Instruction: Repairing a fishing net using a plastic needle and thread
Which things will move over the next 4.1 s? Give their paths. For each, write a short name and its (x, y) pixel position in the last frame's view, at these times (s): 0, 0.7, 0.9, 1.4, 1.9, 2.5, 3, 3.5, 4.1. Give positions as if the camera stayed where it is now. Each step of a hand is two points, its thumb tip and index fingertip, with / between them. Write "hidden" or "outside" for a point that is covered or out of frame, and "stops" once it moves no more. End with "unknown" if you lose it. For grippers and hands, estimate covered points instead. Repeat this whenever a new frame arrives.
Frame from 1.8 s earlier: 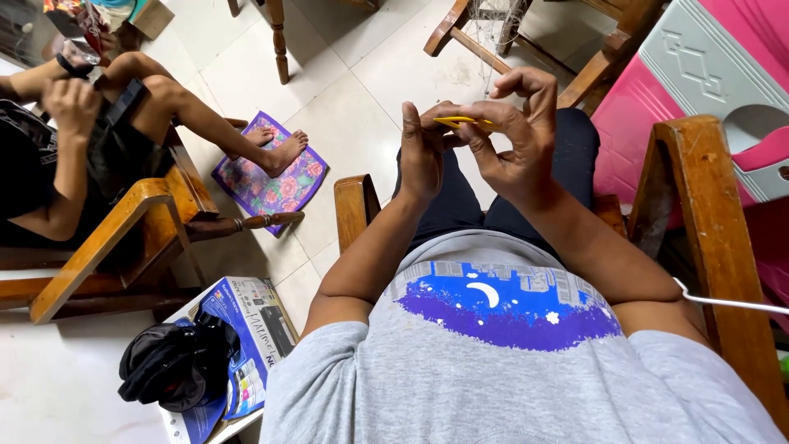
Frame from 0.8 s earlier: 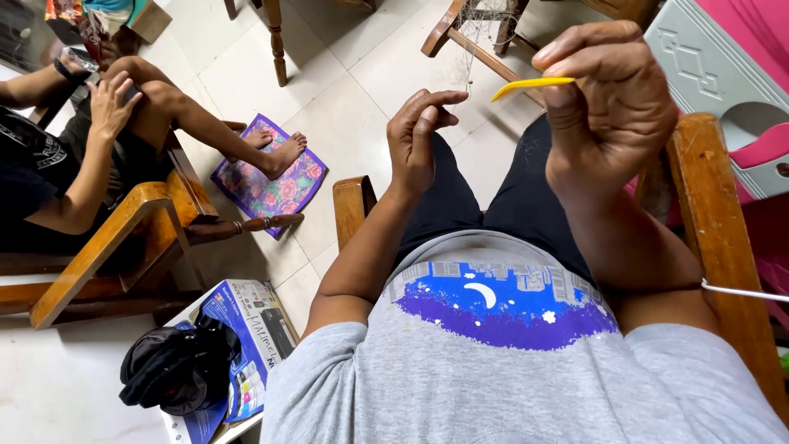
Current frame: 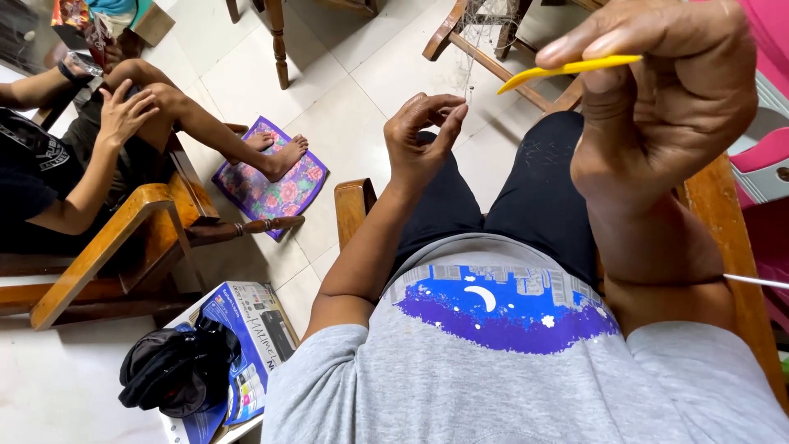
yellow plastic netting needle: (570, 68) (522, 99) (486, 99) (456, 112) (562, 145) (579, 313) (532, 271) (621, 245) (569, 154)
fine mesh fishing net: (486, 25) (490, 22) (489, 21) (491, 20) (489, 22) outside outside (508, 11) hidden
left hand: (463, 109)/(461, 104) (437, 103)/(462, 116) (441, 107)/(468, 118) (460, 114)/(474, 122) (452, 102)/(478, 113) (497, 147)/(506, 153) (507, 154)/(516, 162) (497, 143)/(506, 153) (466, 108)/(478, 115)
right hand: (600, 50)/(611, 46) (479, 90)/(481, 91) (476, 91)/(480, 91) (464, 105)/(465, 99) (577, 141)/(579, 139) (636, 372)/(619, 363) (626, 379)/(596, 391) (703, 351)/(708, 368) (548, 148)/(539, 124)

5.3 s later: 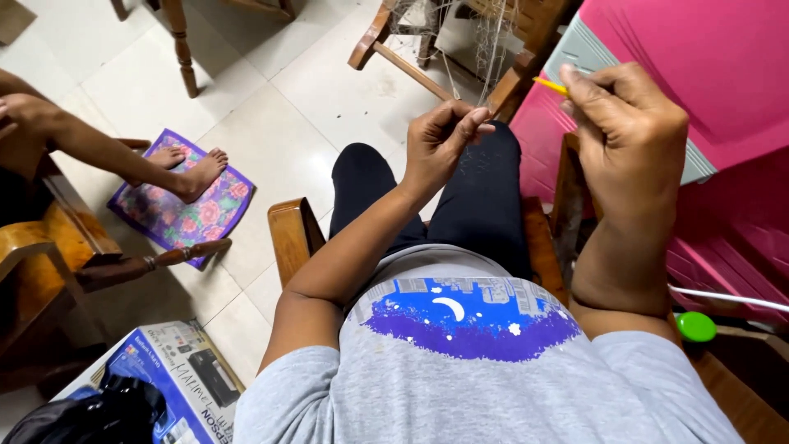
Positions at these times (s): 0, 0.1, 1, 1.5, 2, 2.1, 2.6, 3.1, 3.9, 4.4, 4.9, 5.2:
yellow plastic netting needle: (555, 86) (554, 89) (574, 102) (568, 79) (566, 69) (558, 68) (536, 69) (530, 70) (521, 71) (499, 59) outside (492, 95)
fine mesh fishing net: (462, 37) (467, 37) (486, 3) outside outside outside outside outside outside outside outside outside
left hand: (482, 116)/(485, 122) (494, 117)/(497, 123) (482, 86)/(485, 95) (489, 86)/(481, 112) (486, 75)/(479, 98) (484, 76)/(477, 98) (480, 79)/(475, 98) (480, 82)/(472, 99) (469, 70)/(477, 88) (483, 56)/(482, 73) (476, 46)/(480, 63) (476, 81)/(475, 82)
right hand: (575, 88)/(562, 64) (575, 86)/(566, 76) (567, 106)/(565, 111) (562, 84)/(556, 87) (573, 69)/(576, 47) (566, 72)/(566, 50) (544, 70)/(538, 58) (537, 68)/(533, 58) (510, 80)/(527, 63) (497, 49)/(506, 49) outside (383, 171)/(387, 175)

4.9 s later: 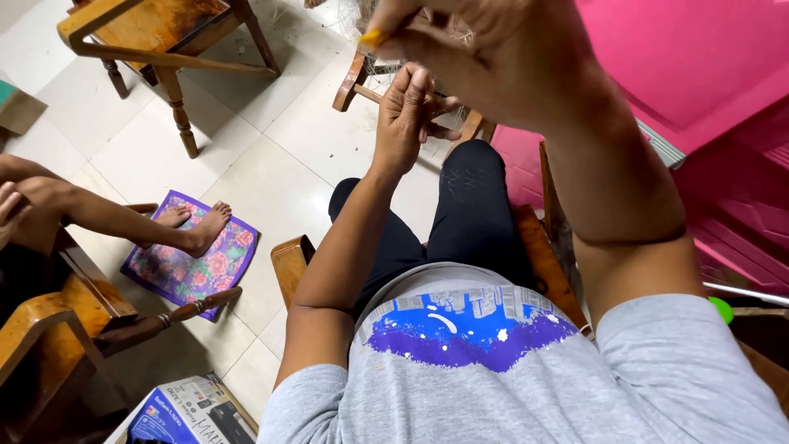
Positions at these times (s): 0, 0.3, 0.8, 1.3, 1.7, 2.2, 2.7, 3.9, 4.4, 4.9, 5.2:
yellow plastic netting needle: (371, 39) (422, 117) (456, 175) (464, 100) (452, 91) (518, 69) (464, 45) (518, 42) (535, 61) (527, 127) (486, 171)
fine mesh fishing net: (401, 25) (423, 31) (420, 37) (425, 25) (423, 21) (413, 24) (404, 18) (421, 35) (421, 40) (421, 49) (423, 53)
left hand: (422, 77)/(430, 90) (432, 107)/(430, 107) (409, 95)/(409, 109) (425, 78)/(426, 91) (450, 73)/(450, 85) (442, 77)/(440, 86) (420, 68)/(428, 66) (416, 76)/(429, 87) (413, 83)/(431, 94) (419, 102)/(430, 120) (428, 107)/(428, 110)
right hand: (374, 35)/(380, 32) (339, 194)/(345, 197) (401, 205)/(407, 197) (457, 89)/(460, 85) (439, 93)/(441, 71) (465, 58)/(463, 64) (420, 68)/(421, 78) (462, 45)/(460, 49) (490, 44)/(487, 51) (488, 143)/(481, 145) (465, 171)/(461, 170)

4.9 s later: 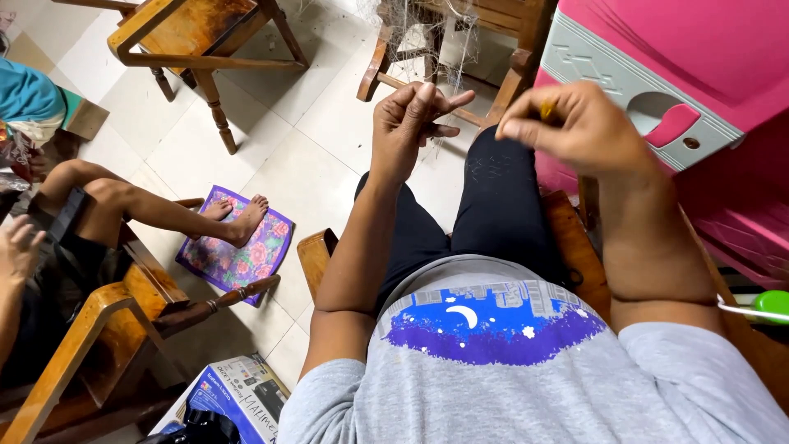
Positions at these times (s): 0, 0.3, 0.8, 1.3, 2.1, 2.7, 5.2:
yellow plastic netting needle: (547, 111) (503, 160) (511, 163) (501, 170) (445, 89) (450, 85) (456, 54)
fine mesh fishing net: (429, 35) (432, 38) (429, 35) (419, 28) (404, 32) (397, 43) (407, 32)
left hand: (429, 91)/(443, 109) (439, 95)/(441, 98) (437, 106)/(437, 101) (434, 121)/(427, 118) (391, 110)/(393, 116) (394, 110)/(398, 113) (437, 94)/(451, 98)
right hand: (504, 130)/(497, 133) (481, 161)/(477, 159) (484, 165)/(466, 168) (459, 161)/(453, 169) (453, 91)/(432, 69) (447, 81)/(440, 75) (469, 39)/(459, 47)

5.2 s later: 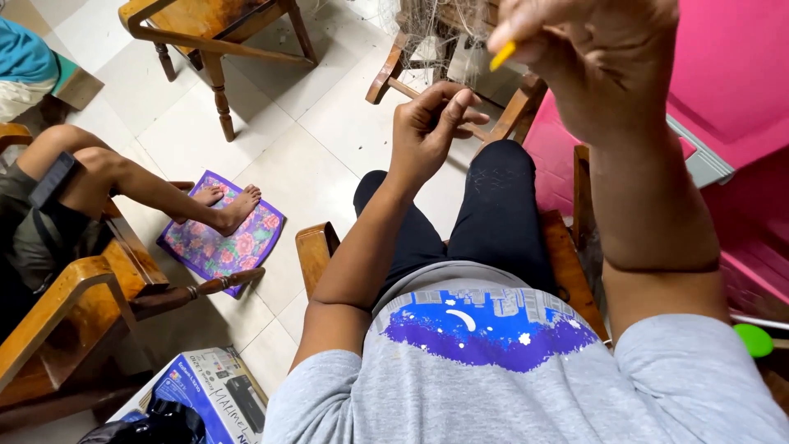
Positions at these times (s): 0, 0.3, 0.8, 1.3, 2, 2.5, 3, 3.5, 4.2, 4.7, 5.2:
yellow plastic netting needle: (504, 54) (504, 73) (508, 83) (478, 91) (610, 151) (534, 155) outside (592, 10) (454, 156) (490, 152) (536, 150)
fine mesh fishing net: (444, 35) (445, 33) (446, 32) (447, 29) (444, 41) (446, 32) (460, 22) (458, 28) (465, 37) (450, 37) (439, 41)
left hand: (466, 97)/(476, 103) (463, 90)/(482, 104) (462, 87)/(489, 105) (466, 95)/(490, 94) (474, 92)/(496, 101) (496, 94)/(506, 91) (519, 106)/(536, 81) (528, 116)/(545, 87) (484, 107)/(505, 107) (475, 98)/(480, 108) (479, 99)/(480, 109)
right hand: (521, 41)/(507, 49) (506, 62)/(508, 62) (496, 80)/(504, 73) (473, 96)/(477, 77) (610, 156)/(638, 145) (549, 148)/(535, 150) outside/(588, 19) (550, 18)/(552, 38) (411, 196)/(415, 194) (503, 153)/(490, 149) (545, 160)/(541, 133)

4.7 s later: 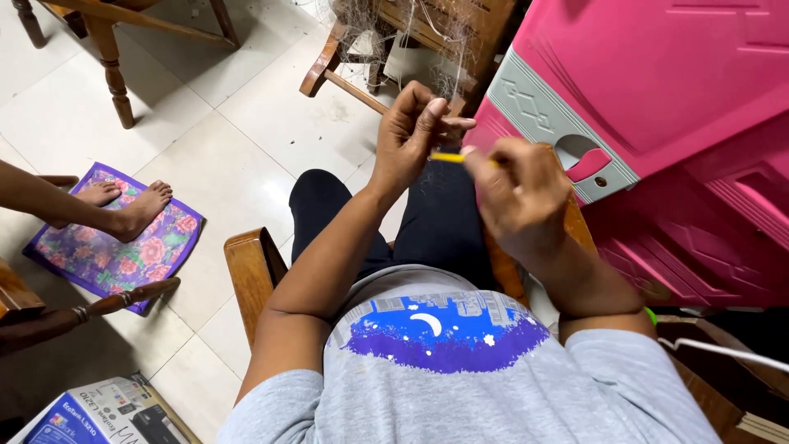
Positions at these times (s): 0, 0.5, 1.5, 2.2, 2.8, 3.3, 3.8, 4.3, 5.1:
yellow plastic netting needle: (462, 159) (503, 158) (514, 124) (474, 100) (445, 113) (566, 129) (431, 239) (401, 236) (410, 242)
fine mesh fishing net: (417, 35) (405, 37) (403, 46) (403, 42) (411, 37) (398, 30) (428, 8) (425, 26) (431, 23)
left hand: (441, 101)/(444, 112) (446, 103)/(444, 113) (422, 99)/(420, 108) (431, 107)/(435, 114) (449, 116)/(448, 117) (427, 101)/(426, 103) (427, 104)/(430, 94) (427, 112)/(418, 90) (439, 112)/(425, 92)
right hand: (476, 160)/(462, 156) (512, 168)/(508, 141) (522, 135)/(518, 119) (494, 100)/(483, 92) (448, 116)/(450, 97) (553, 138)/(562, 111) (399, 241)/(378, 217) (366, 229)/(346, 191) (383, 231)/(349, 214)

